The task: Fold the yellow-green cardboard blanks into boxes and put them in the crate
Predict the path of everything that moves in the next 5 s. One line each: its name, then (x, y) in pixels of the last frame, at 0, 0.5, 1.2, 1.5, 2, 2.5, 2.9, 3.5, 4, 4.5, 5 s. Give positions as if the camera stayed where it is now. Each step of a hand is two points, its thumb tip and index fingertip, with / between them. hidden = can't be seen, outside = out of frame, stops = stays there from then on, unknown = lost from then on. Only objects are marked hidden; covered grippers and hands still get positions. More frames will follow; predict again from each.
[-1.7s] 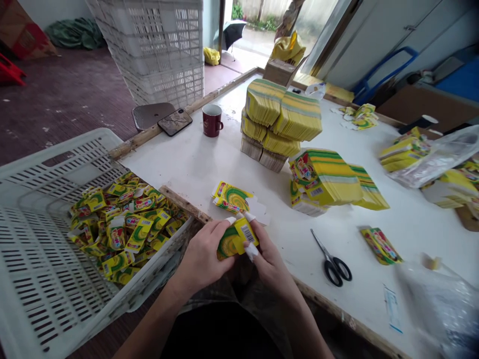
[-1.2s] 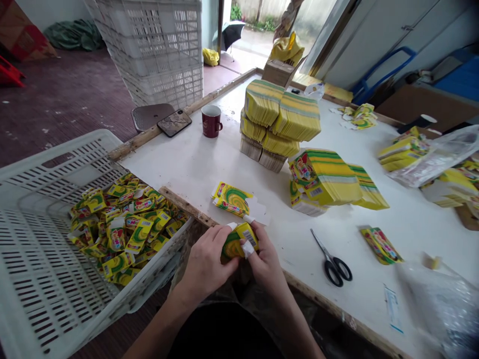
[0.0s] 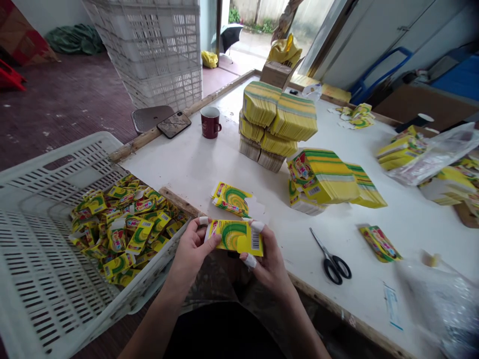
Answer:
yellow-green cardboard box: (234, 237) (227, 238) (233, 241) (237, 240) (238, 238) (235, 239) (235, 239) (209, 218) hidden hidden hidden
yellow-green cardboard box: (232, 199) (232, 199) (232, 199) (232, 199) (232, 199) (232, 199) (232, 199) (232, 199) (232, 197) (201, 230) (195, 232)
left hand: (220, 232)/(212, 221) (223, 231)/(216, 222) (226, 235)/(218, 226) (226, 236)/(217, 227) (231, 234)/(226, 225) (229, 236)/(223, 228) (231, 237)/(223, 229) (198, 221)/(190, 217) (176, 214)/(167, 211) (190, 226)/(211, 218) (184, 224)/(206, 224)
right hand: (242, 251)/(250, 225) (232, 255)/(236, 244) (253, 241)/(256, 213) (258, 235)/(264, 208) (253, 247)/(256, 214) (253, 243)/(248, 224) (256, 241)/(252, 222) (242, 222)/(243, 202) (251, 216)/(246, 201) (216, 259)/(224, 229) (205, 269)/(212, 244)

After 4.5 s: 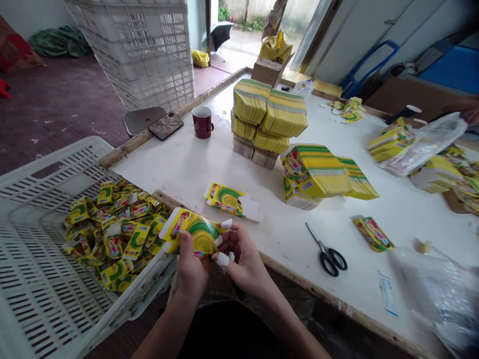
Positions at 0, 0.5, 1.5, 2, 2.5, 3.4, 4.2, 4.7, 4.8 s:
yellow-green cardboard box: (195, 231) (189, 233) (228, 243) (233, 245) (230, 232) (232, 242) (231, 235) (226, 240) (227, 240)
left hand: (183, 228)/(205, 219) (176, 227)/(200, 225) (236, 264)/(230, 226) (243, 256)/(225, 224) (229, 239)/(224, 218) (230, 245)/(225, 226) (225, 245)/(219, 219) (228, 250)/(225, 228) (228, 249)/(226, 227)
right hand: (211, 260)/(218, 229) (201, 271)/(207, 245) (234, 256)/(218, 260) (244, 232)/(235, 232) (238, 234)/(239, 240) (235, 243)/(232, 241) (241, 236)/(234, 216) (236, 248)/(226, 239) (236, 247)/(226, 238)

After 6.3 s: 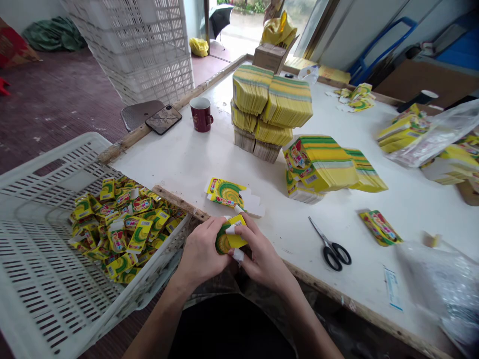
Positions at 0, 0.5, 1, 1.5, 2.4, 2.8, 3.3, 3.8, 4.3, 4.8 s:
yellow-green cardboard box: (230, 235) (229, 234) (229, 235) (232, 236) (233, 239) (232, 224) (229, 229) stops
left hand: (226, 247)/(228, 222) (225, 246)/(227, 221) (226, 249)/(227, 221) (226, 249)/(229, 222) (231, 249)/(233, 223) (222, 223)/(211, 210) (225, 225)/(216, 211) (222, 224)/(213, 214) stops
right hand: (233, 252)/(228, 235) (230, 249)/(226, 234) (228, 253)/(227, 230) (229, 253)/(234, 219) (245, 247)/(236, 245) (250, 235)/(241, 217) (245, 240)/(242, 232) (244, 240)/(243, 240) stops

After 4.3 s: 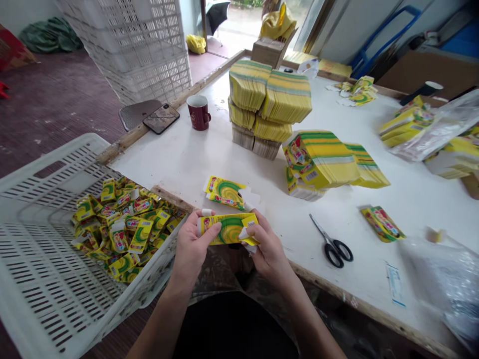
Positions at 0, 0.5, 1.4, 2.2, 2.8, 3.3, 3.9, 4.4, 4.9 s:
right hand: (244, 239)/(243, 240) (243, 242)/(243, 241) (240, 243)/(243, 239) (240, 246)/(241, 239) (245, 242)/(239, 237) (247, 241)/(249, 221) (250, 243)/(243, 228) (252, 244)/(242, 237) (239, 247)/(238, 233)

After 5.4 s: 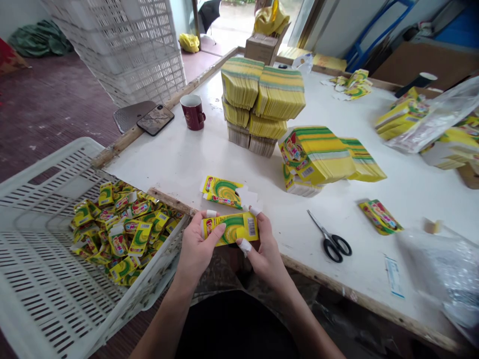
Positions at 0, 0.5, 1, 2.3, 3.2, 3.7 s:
left hand: (226, 224)/(217, 217) (230, 228)/(221, 218) (233, 242)/(229, 220) (239, 239)/(231, 223) stops
right hand: (240, 237)/(250, 210) (251, 224)/(253, 211) (239, 234)/(241, 214) (241, 233)/(234, 216) stops

